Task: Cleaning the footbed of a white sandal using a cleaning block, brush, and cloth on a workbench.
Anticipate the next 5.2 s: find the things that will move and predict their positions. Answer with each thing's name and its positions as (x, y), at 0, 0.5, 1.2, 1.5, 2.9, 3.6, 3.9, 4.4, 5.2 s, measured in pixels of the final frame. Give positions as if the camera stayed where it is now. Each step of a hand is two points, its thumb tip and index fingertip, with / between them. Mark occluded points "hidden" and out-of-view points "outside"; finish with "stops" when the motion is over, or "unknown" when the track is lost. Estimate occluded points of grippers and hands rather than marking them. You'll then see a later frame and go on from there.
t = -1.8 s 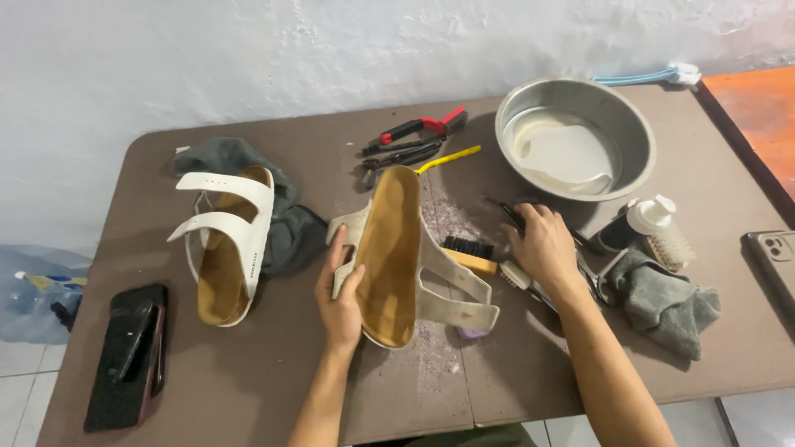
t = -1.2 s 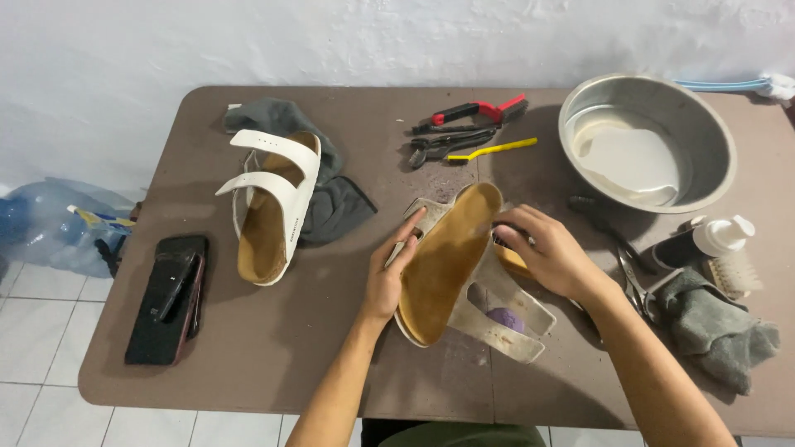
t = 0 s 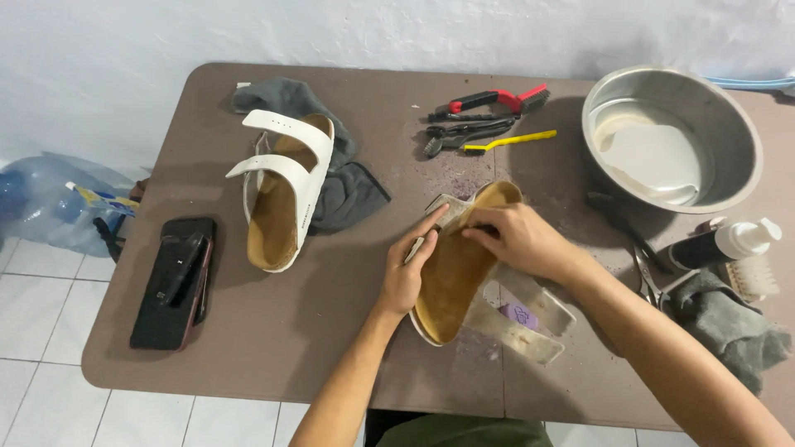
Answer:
white sandal with unbuckled straps: (460, 266) (460, 249) (449, 227) (448, 224) (444, 221) (446, 219) (448, 219) stops
small thin metal tool: (479, 227) (503, 196) (455, 251) (454, 248) (443, 248) (441, 253) (441, 252) (442, 249) (447, 245)
left hand: (437, 229)/(447, 205) (427, 227)/(435, 199) (417, 228)/(417, 193) (416, 226)/(416, 191) (411, 228)/(412, 194) (412, 225)/(414, 194) (411, 226)/(414, 195) (412, 226)/(417, 196) (415, 230)/(421, 201)
right hand: (465, 235)/(465, 232) (501, 201)/(493, 196) (444, 249)/(441, 235) (443, 249)/(442, 227) (433, 240)/(431, 244) (429, 246)/(427, 247) (430, 245)/(431, 248) (430, 244)/(432, 246) (435, 239)/(435, 240)

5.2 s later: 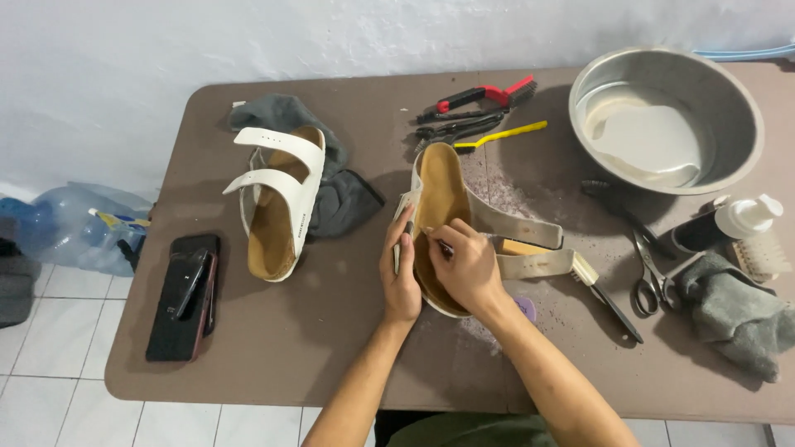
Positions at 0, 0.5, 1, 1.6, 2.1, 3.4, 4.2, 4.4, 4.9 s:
white sandal with unbuckled straps: (442, 217) (410, 215) (418, 218) (419, 222) (424, 231) (431, 255) stops
small thin metal tool: (441, 246) (421, 270) (423, 270) (432, 285) (623, 271) hidden (590, 254) stops
wooden brush with black bristles: (527, 248) (527, 248) (527, 248) (527, 248) (527, 248) (527, 240) (478, 185) (459, 277) (456, 272)
left hand: (405, 233)/(411, 204) (367, 234)/(368, 205) (377, 239)/(379, 209) (374, 229)/(378, 201) (371, 231)/(383, 202) (400, 240)/(415, 202) (402, 241)/(423, 207) (406, 239)/(428, 206) (409, 244)/(431, 211)
right hand: (430, 240)/(430, 241) (409, 264)/(402, 265) (406, 263)/(404, 262) (413, 281)/(410, 288) (597, 258)/(590, 254) (542, 273)/(542, 229) (495, 196)/(487, 167) (477, 288)/(449, 259) (473, 275)/(452, 261)

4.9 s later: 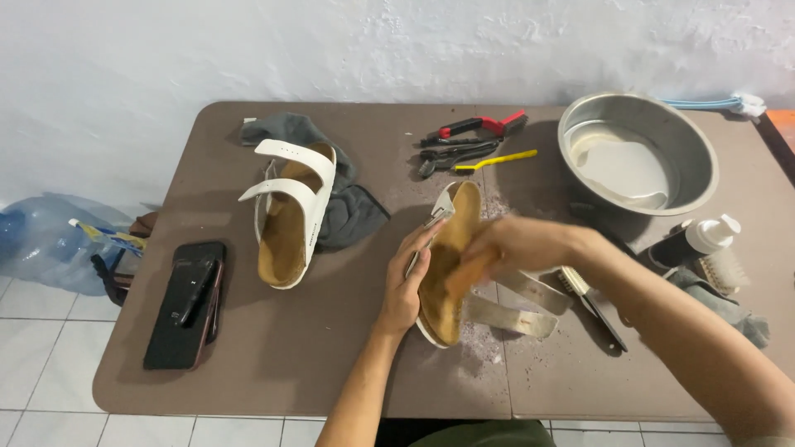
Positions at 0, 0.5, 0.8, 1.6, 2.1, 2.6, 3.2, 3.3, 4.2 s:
white sandal with unbuckled straps: (447, 261) (438, 251) (445, 255) (441, 272) (427, 303) (389, 305) (435, 242) (435, 245) (435, 227)
wooden brush with black bristles: (470, 272) (469, 253) (459, 296) (484, 267) (479, 248) (429, 274) (439, 215) (443, 206) (405, 237)
left hand: (426, 246)/(444, 218) (419, 244)/(438, 216) (420, 242)/(442, 217) (426, 240)/(451, 225) (436, 268)/(453, 261) (435, 228)/(441, 239) (443, 173)/(457, 147) (437, 170)/(458, 165) (407, 176)/(445, 152)
right hand: (479, 279)/(458, 268) (477, 265)/(461, 241) (471, 304)/(445, 288) (487, 282)/(471, 251) (485, 260)/(475, 234) (439, 301)/(432, 262) (438, 249)/(449, 214) (438, 223)/(450, 192) (419, 282)/(415, 244)

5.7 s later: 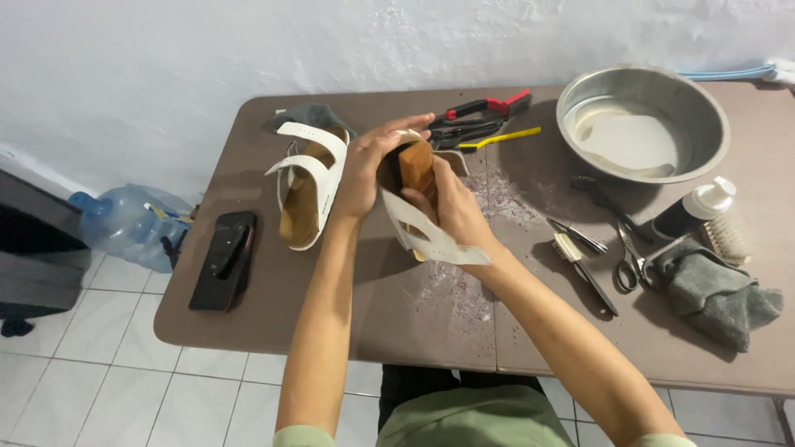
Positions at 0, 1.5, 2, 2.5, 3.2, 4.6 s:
white sandal with unbuckled straps: (400, 205) (350, 216) (332, 229) (332, 265) (376, 303) (407, 279)
wooden brush with black bristles: (414, 169) (428, 221) (399, 246) (454, 271) (491, 227) hidden
purple cleaning block: (503, 281) (503, 281) (503, 281) (503, 281) (503, 281) (423, 231)
left hand: (400, 133)/(428, 117) (285, 171)/(317, 171) (254, 199)/(290, 191) (257, 278)/(291, 255) (400, 362)/(367, 334) (485, 329)/(479, 278)
right hand: (403, 194)/(420, 162) (436, 240)/(439, 228) (407, 263)/(409, 249) (493, 306)/(489, 265) (498, 237)/(502, 220) (418, 227)/(420, 217)

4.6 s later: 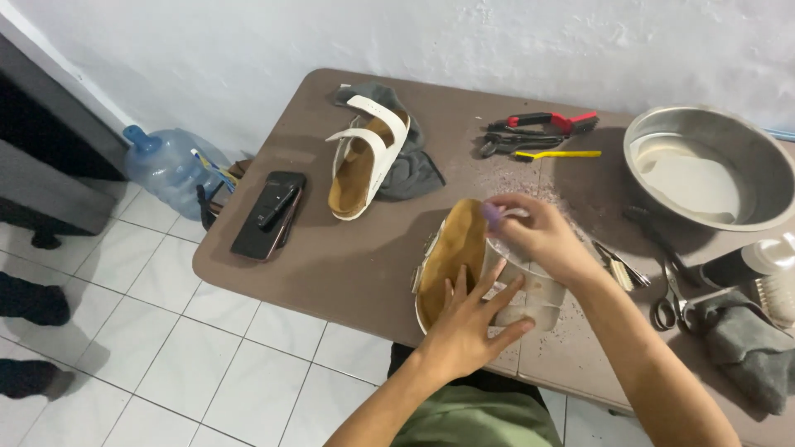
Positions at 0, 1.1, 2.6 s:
purple cleaning block: (492, 216) (487, 235) hidden
left hand: (527, 325)/(524, 278) (450, 216)/(446, 221) (467, 301)/(448, 215)
right hand: (484, 212)/(480, 207) (480, 253)/(479, 230) (451, 249)/(460, 216)

